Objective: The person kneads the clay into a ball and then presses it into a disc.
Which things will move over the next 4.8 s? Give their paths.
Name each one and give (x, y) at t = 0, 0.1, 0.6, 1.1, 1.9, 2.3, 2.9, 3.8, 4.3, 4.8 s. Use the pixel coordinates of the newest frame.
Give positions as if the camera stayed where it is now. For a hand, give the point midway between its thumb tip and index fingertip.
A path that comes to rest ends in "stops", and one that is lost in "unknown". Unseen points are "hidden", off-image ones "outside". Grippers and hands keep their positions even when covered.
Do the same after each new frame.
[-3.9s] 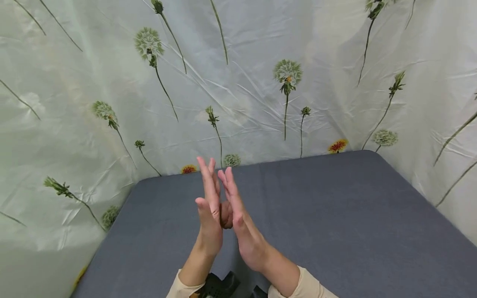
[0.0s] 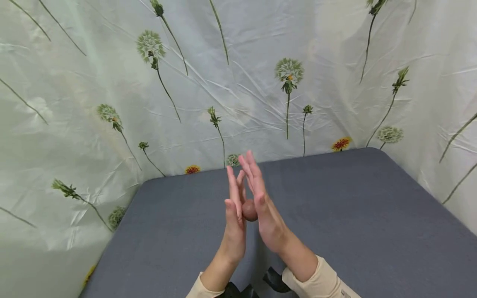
brown clay ball: (250, 210) (251, 210) (241, 211) (226, 213) (243, 208) (230, 209) (225, 210) (241, 204) (233, 205) (241, 205)
left hand: (219, 179) (218, 179) (214, 178) (198, 173) (219, 177) (205, 174) (201, 171) (222, 175) (213, 173) (219, 178)
right hand: (248, 174) (252, 171) (243, 180) (229, 191) (243, 180) (237, 182) (228, 188) (241, 176) (238, 178) (249, 174)

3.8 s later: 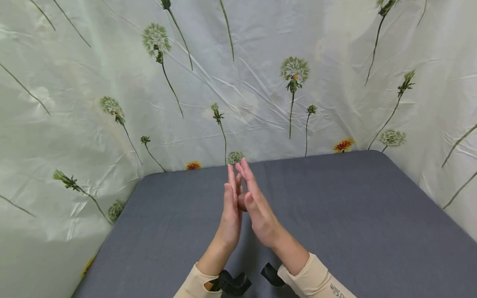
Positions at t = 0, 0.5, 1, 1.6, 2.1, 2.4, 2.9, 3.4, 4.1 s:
brown clay ball: (244, 202) (236, 202) (245, 203) (245, 202) (258, 201) (240, 201) (251, 199) (264, 198) (262, 197)
left hand: (226, 172) (216, 170) (222, 175) (222, 174) (234, 180) (216, 171) (227, 177) (242, 183) (244, 183)
right hand: (245, 174) (242, 176) (254, 172) (252, 172) (263, 165) (249, 174) (259, 166) (273, 159) (264, 162)

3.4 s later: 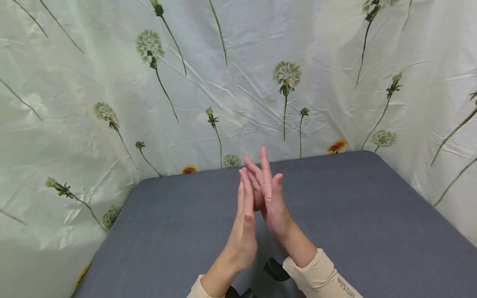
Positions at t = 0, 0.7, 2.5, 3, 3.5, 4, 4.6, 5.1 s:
brown clay ball: (258, 200) (257, 199) (226, 199) (226, 200) (240, 196) (244, 198) (231, 194) (221, 197)
left hand: (236, 186) (238, 186) (205, 170) (201, 169) (215, 175) (218, 179) (207, 171) (196, 167)
right hand: (266, 162) (258, 164) (236, 183) (236, 183) (245, 176) (245, 176) (237, 179) (232, 185)

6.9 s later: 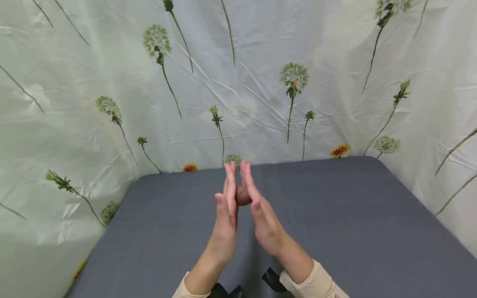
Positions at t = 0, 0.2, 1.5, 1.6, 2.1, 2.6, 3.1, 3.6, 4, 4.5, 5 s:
brown clay ball: (243, 195) (226, 197) (231, 194) (224, 196) (239, 192) (252, 189) (231, 189) (235, 189) (257, 188) (237, 190) (234, 189)
left hand: (218, 173) (199, 168) (206, 170) (202, 167) (215, 171) (228, 177) (209, 167) (212, 169) (237, 181) (218, 171) (219, 169)
right hand: (247, 180) (236, 190) (242, 187) (236, 192) (247, 181) (256, 176) (238, 188) (243, 183) (262, 171) (244, 182) (245, 182)

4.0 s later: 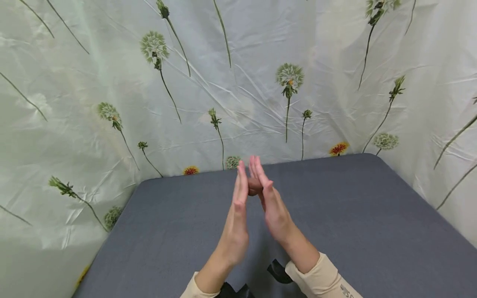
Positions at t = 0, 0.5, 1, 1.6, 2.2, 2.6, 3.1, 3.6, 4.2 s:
brown clay ball: (254, 186) (235, 188) (231, 188) (240, 188) (251, 186) (241, 186) (226, 187) (232, 184) (246, 182)
left hand: (234, 180) (216, 170) (216, 168) (222, 174) (233, 178) (224, 174) (209, 168) (211, 168) (227, 172)
right hand: (258, 169) (241, 181) (242, 181) (247, 177) (258, 169) (245, 176) (235, 185) (241, 180) (256, 172)

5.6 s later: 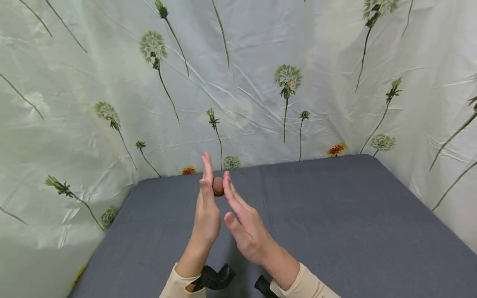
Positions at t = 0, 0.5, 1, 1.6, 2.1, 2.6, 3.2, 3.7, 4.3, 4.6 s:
brown clay ball: (218, 186) (239, 182) (256, 183) (245, 179) (237, 179) (234, 178) (246, 182) (269, 199) (300, 219) (305, 220)
left hand: (201, 164) (222, 174) (239, 180) (228, 175) (223, 173) (220, 171) (230, 178) (223, 201) (193, 204) (188, 205)
right hand: (225, 193) (247, 175) (258, 169) (245, 174) (239, 178) (242, 178) (243, 180) (265, 196) (293, 217) (299, 215)

